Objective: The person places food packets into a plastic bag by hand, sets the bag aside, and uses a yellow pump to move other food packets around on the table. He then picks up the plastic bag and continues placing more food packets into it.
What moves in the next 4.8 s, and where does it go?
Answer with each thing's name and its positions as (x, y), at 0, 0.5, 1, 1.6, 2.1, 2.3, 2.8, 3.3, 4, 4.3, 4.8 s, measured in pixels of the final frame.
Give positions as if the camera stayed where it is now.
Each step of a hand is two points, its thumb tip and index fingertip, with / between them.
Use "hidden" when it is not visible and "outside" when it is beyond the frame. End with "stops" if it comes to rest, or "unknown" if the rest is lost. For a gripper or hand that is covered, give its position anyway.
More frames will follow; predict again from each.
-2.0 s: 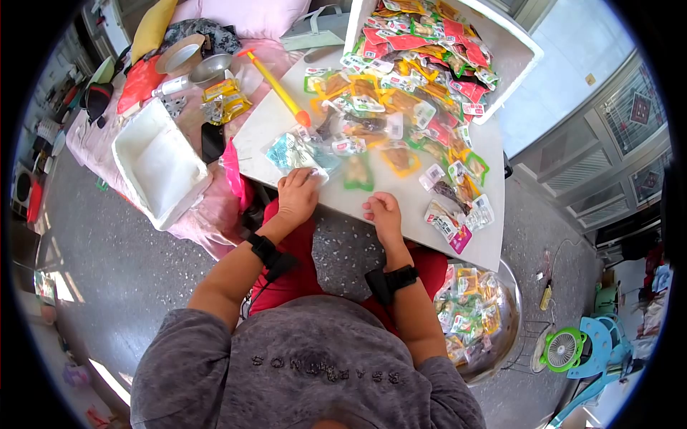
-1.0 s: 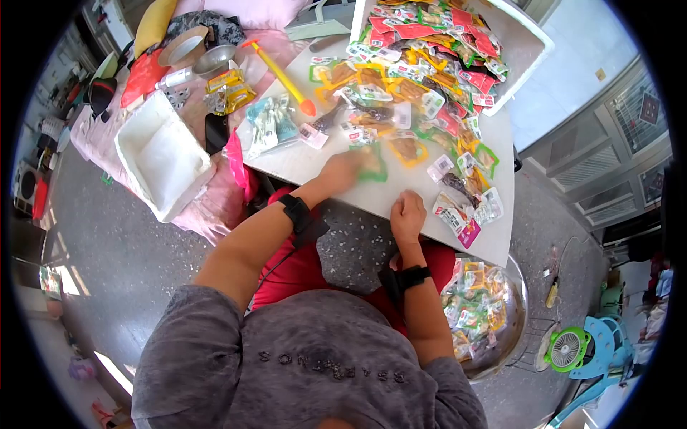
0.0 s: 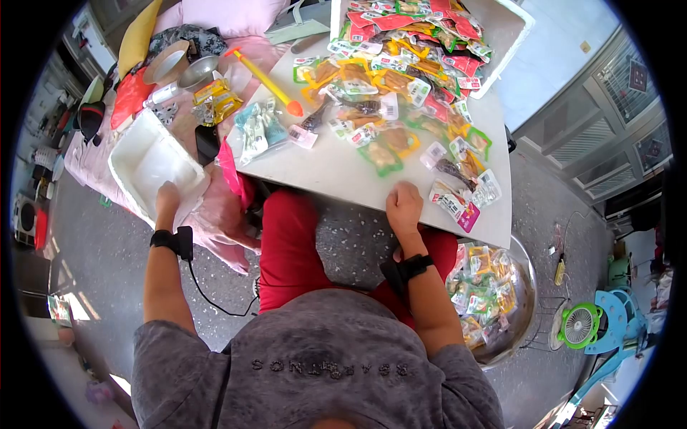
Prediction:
clear zip bag: (166, 177) (173, 174) (304, 227) (319, 189) (320, 171) (320, 170) (320, 166) (321, 167) (336, 166) (339, 167) (344, 169)
green-edged food packet: (377, 150) (377, 150) (377, 150) (377, 150) (377, 150) (377, 150) (377, 150) (378, 149) (407, 194) (399, 205) (393, 197)
left hand: (172, 184)/(171, 186) (180, 170)/(178, 175) (297, 194)/(320, 190) (261, 151)/(260, 151) (361, 201)/(353, 192) (354, 193)/(351, 192) (350, 187)/(346, 183) (348, 189)/(346, 170) (369, 186)/(366, 184) (375, 189)/(373, 188) (384, 198)/(383, 195)
right hand: (394, 195)/(396, 188) (394, 194)/(396, 189) (365, 199)/(360, 194) (370, 181)/(369, 183) (361, 176)/(359, 176) (361, 176)/(358, 177) (361, 176)/(360, 172) (379, 166)/(379, 152) (419, 197)/(418, 190) (410, 198)/(407, 193) (394, 199)/(396, 197)

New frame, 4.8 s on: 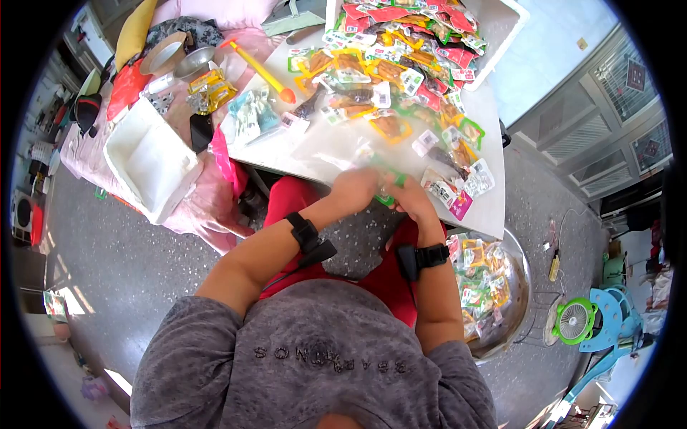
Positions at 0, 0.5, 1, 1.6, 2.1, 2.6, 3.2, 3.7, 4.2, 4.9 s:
clear zip bag: (335, 153) (350, 151) (366, 163) (370, 170) (370, 168) (366, 167) (343, 151) (340, 157) stops
green-edged food packet: (383, 182) (363, 148) (370, 165) (370, 169) (371, 163) (367, 161) (348, 146) (345, 148) (345, 150) (342, 154)
green-edged food packet: hidden hidden hidden hidden (415, 136) (386, 151) (395, 161) (403, 198) (410, 194) (400, 200)
green-edged food packet: hidden hidden hidden hidden (435, 138) (378, 154) stops
left hand: (374, 183)/(373, 180) (379, 185)/(382, 180) (399, 137)/(399, 128) (405, 121)/(407, 112) (399, 128)/(405, 122) (354, 135)/(354, 134) (364, 169)/(367, 172) (365, 204)/(374, 195) (367, 201)/(368, 185) (370, 189)/(367, 185)
right hand: (385, 184)/(387, 182) (385, 174)/(382, 170) (401, 178)/(402, 173) (401, 179)/(401, 174) (401, 177)/(403, 173) (402, 175)/(404, 170) (388, 187)/(382, 179) (447, 204)/(411, 192) (429, 209)/(428, 194) (416, 214)/(413, 201)

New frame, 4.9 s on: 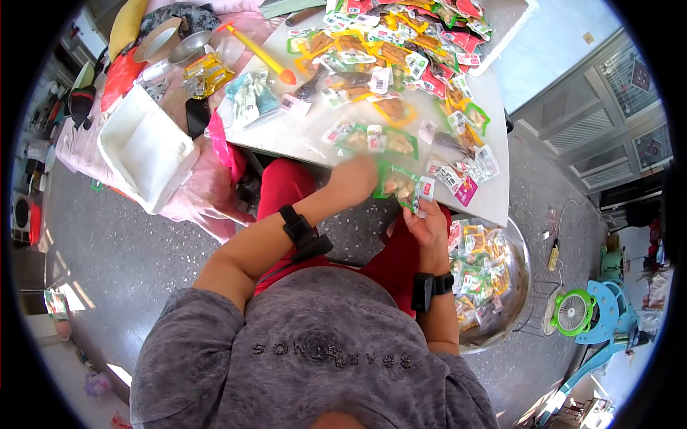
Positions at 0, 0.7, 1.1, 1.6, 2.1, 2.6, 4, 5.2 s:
clear zip bag: (341, 144) (339, 144) (334, 142) (330, 144) (328, 144) (329, 143) (327, 140) (324, 138)
green-edged food packet: (405, 184) (389, 163) (368, 157) (326, 151) (318, 146) (317, 147) (316, 145) (306, 141)
green-edged food packet: (392, 140) (392, 140) (392, 140) (392, 140) (386, 135) (398, 135) (357, 164) (329, 132)
left hand: (375, 173)/(372, 169) (369, 174)/(375, 163) (366, 177)/(364, 174) (358, 186)/(358, 183) (350, 187)/(351, 174) (353, 182)/(356, 168) (353, 180)/(355, 172) (346, 189)/(353, 171)
right hand: (422, 199)/(418, 186) (402, 178)/(401, 165) (376, 169)/(371, 166) (359, 163)/(353, 168) (400, 146)/(406, 133) (401, 142)/(405, 134) (378, 162)/(370, 154) (359, 144)/(357, 141)

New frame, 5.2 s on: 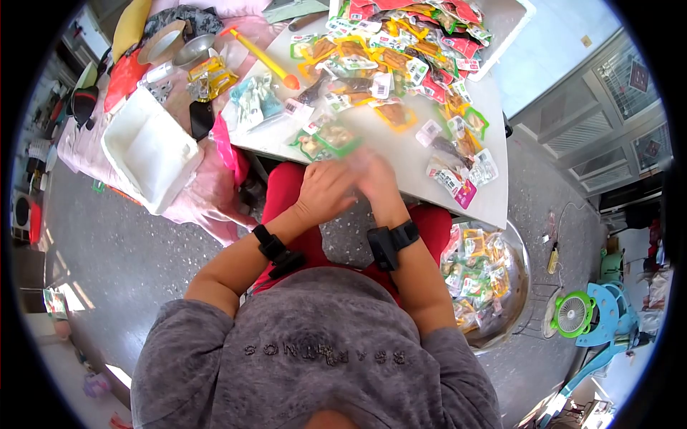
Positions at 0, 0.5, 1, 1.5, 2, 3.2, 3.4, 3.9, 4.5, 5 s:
clear zip bag: (327, 142) (338, 139) (361, 163) (378, 197) (451, 244) (447, 304) (471, 323) (479, 302) hidden hidden
left hand: (349, 192)/(355, 173) (341, 143)/(345, 139) (350, 124)/(354, 123) (369, 170)/(369, 167) (339, 187)/(338, 186) (303, 196)/(304, 191) (302, 196)/(304, 191) (304, 196)/(305, 191) (169, 163)/(160, 152) (155, 164)/(153, 168)
right hand: (361, 148)/(359, 145) (383, 162)/(400, 136) (408, 166)/(411, 157) (393, 211)/(396, 192) (470, 255)/(468, 250) (459, 314)/(458, 315) (491, 325)/(490, 326) (468, 308)/(468, 307) (436, 232)/(438, 227) unknown

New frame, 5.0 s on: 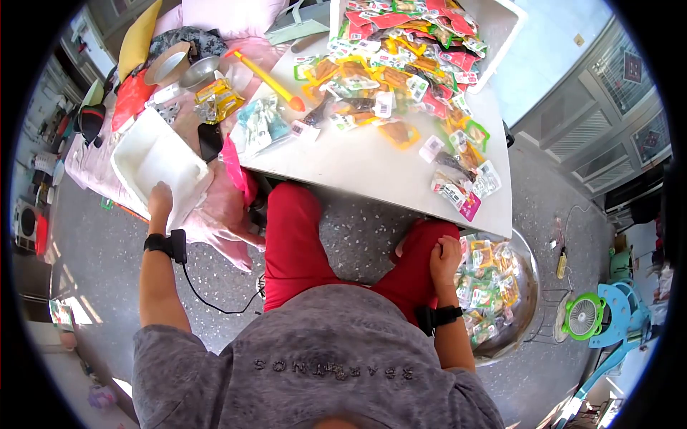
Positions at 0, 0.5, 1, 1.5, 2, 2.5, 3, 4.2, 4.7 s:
clear zip bag: (164, 180) (268, 182) (363, 213) (350, 168) (346, 169) (345, 167) (343, 166) (343, 162) (354, 161)
clear packet of dark meat: (444, 158) (444, 158) (444, 158) (444, 158) (444, 158) (444, 158) (445, 157) (418, 183) (399, 173)
left hand: (166, 184)/(164, 189) (263, 164)/(266, 166) (344, 186)/(354, 177) (309, 163)/(301, 158) (381, 187)/(374, 178) (372, 179)/(370, 165) (377, 188)/(379, 166) (378, 181)/(376, 181) (391, 183)/(389, 181)

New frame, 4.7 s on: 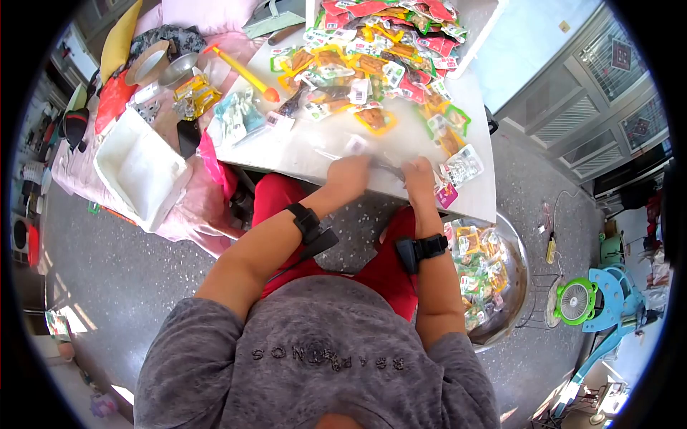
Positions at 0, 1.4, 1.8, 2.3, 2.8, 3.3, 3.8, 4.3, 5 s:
clear zip bag: (327, 148) (349, 164) (347, 161) (353, 164) (337, 148) (339, 149) stops
clear packet of dark meat: (376, 160) (354, 142) (349, 139) (361, 150) (349, 135) (351, 138) (351, 138) (347, 146) (345, 138)
clear packet of dark meat: (288, 108) (288, 108) (290, 104) (331, 118) (368, 172) (420, 179) (415, 202) (392, 188) (348, 160)
left hand: (366, 169)/(364, 167) (343, 147)/(340, 130) (292, 127)/(290, 119) (319, 132)/(318, 129) (360, 180)/(364, 176) (373, 183)/(374, 162) (364, 174)/(364, 171) (386, 180)/(384, 178) (374, 180)/(372, 176)
right hand: (404, 162)/(405, 167) (382, 171)/(382, 165) (385, 172)/(386, 168) (389, 172)/(388, 168) (366, 205)/(386, 176) (427, 196)/(431, 184) (429, 216)/(429, 204) (398, 185)/(394, 174) (373, 178)/(370, 178)

